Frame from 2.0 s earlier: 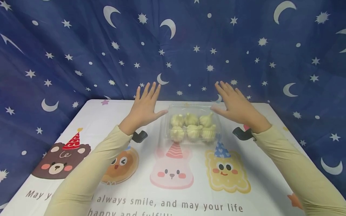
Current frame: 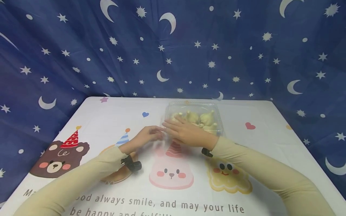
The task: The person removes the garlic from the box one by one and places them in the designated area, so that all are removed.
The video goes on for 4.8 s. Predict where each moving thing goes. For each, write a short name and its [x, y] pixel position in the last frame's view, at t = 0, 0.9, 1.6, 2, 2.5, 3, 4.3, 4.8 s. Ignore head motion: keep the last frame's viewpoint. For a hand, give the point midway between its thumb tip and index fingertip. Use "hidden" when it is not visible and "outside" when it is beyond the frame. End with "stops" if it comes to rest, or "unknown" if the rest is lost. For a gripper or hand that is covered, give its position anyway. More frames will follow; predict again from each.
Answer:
clear plastic clamshell box: [194, 122] [193, 122] [193, 122] [193, 121] [193, 120] [193, 120] [187, 119] [187, 119]
left hand: [163, 132] [166, 136] [166, 136] [166, 137] [167, 137] [167, 137] [159, 124] [178, 125]
right hand: [167, 134] [164, 134] [167, 135] [167, 135] [167, 136] [166, 137] [193, 127] [207, 125]

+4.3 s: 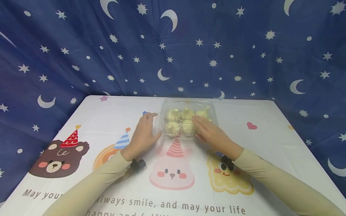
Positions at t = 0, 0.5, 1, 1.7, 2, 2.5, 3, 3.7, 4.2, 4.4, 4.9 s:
left hand: [160, 124] [179, 125] [199, 127] [204, 125] [204, 125] [212, 128] [212, 129] [213, 130] [212, 132] [212, 131] [209, 131]
right hand: [194, 127] [209, 125] [212, 126] [213, 131] stops

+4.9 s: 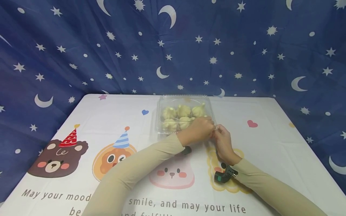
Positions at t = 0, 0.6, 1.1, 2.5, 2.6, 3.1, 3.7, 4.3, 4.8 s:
clear plastic clamshell box: [184, 116] [185, 116] [186, 116] [186, 116] [186, 115] [187, 116] [185, 114] [186, 122] [187, 130]
left hand: [209, 130] [210, 129] [211, 130] [194, 127] [188, 127] [165, 117] [155, 94] [156, 94] [157, 97]
right hand: [212, 132] [211, 131] [212, 132] [213, 128] [213, 127] [220, 114] [211, 94] [212, 93] [214, 101]

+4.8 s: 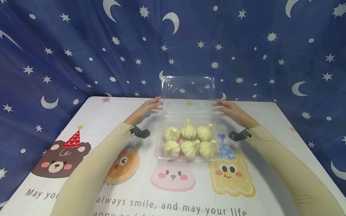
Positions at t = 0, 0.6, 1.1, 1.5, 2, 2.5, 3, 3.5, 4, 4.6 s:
white garlic bulb: [189, 149] [189, 149] [189, 149] [189, 149] [189, 149] [189, 149] [190, 149] [192, 145] [183, 121] [149, 100]
left hand: [160, 100] [160, 106] [159, 108] [163, 105] [190, 134] [189, 145] [187, 149] [189, 145] [183, 122] [148, 100]
right hand: [215, 104] [213, 111] [213, 112] [215, 115] [215, 123] [214, 129] [214, 132] stops

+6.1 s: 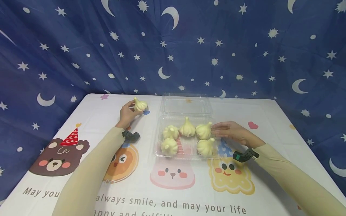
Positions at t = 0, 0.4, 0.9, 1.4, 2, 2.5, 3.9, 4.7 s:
white garlic bulb: [169, 146] [169, 146] [169, 146] [169, 146] [169, 146] [169, 146] [174, 146] [179, 146]
left hand: [138, 106] [138, 106] [132, 105] [132, 101] [163, 112] [171, 137] [174, 144] [178, 146]

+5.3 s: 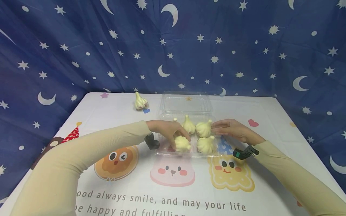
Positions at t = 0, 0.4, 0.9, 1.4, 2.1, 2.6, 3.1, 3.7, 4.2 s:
white garlic bulb: [182, 144] [183, 143] [181, 124] [159, 99] [127, 92] [118, 98] [122, 103] stops
left hand: [182, 145] [184, 143] [181, 125] [160, 98] [126, 90] [117, 98] [121, 103] stops

